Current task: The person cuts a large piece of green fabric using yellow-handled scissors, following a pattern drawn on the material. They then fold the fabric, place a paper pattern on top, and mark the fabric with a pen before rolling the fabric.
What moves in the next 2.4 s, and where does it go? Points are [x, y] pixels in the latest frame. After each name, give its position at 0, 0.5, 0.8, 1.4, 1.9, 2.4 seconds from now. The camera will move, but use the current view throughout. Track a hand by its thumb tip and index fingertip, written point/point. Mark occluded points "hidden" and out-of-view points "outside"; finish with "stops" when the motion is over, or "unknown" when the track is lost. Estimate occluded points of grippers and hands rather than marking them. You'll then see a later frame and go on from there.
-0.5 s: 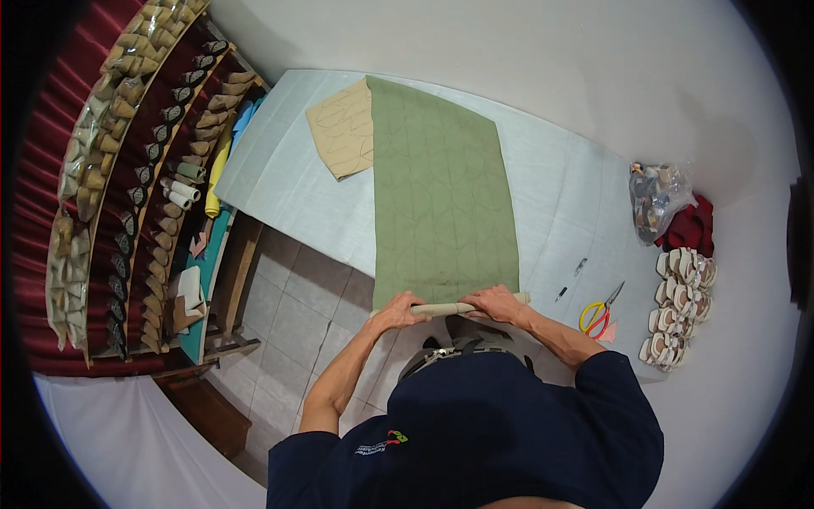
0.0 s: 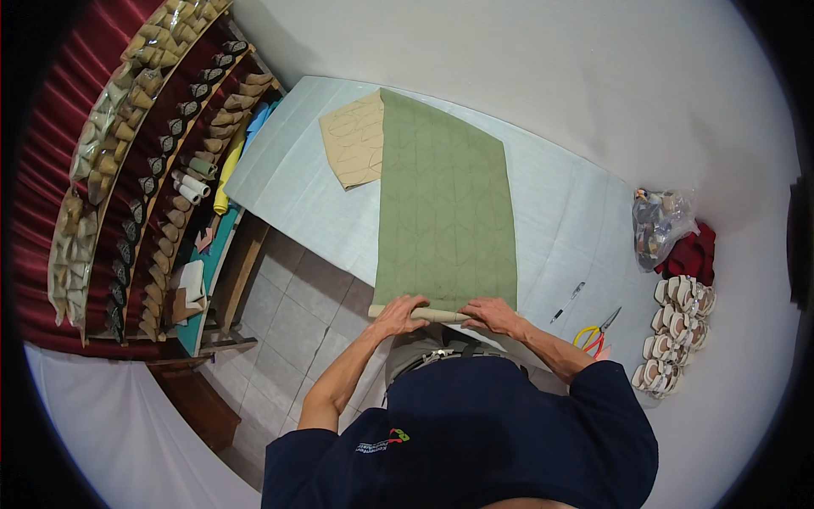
green fabric with beige backing: [445, 216] [445, 209] [445, 205] [444, 196] [445, 187] [445, 201]
left hand: [424, 323]/[427, 306] [428, 307]/[433, 291] [438, 312]/[442, 290] [445, 288]/[448, 264] [424, 243]/[416, 226] [413, 229]/[409, 221]
right hand: [464, 326]/[461, 311] [473, 316]/[469, 299] [476, 304]/[475, 282] [475, 267]/[479, 245] [458, 279]/[464, 261] [455, 245]/[464, 233]

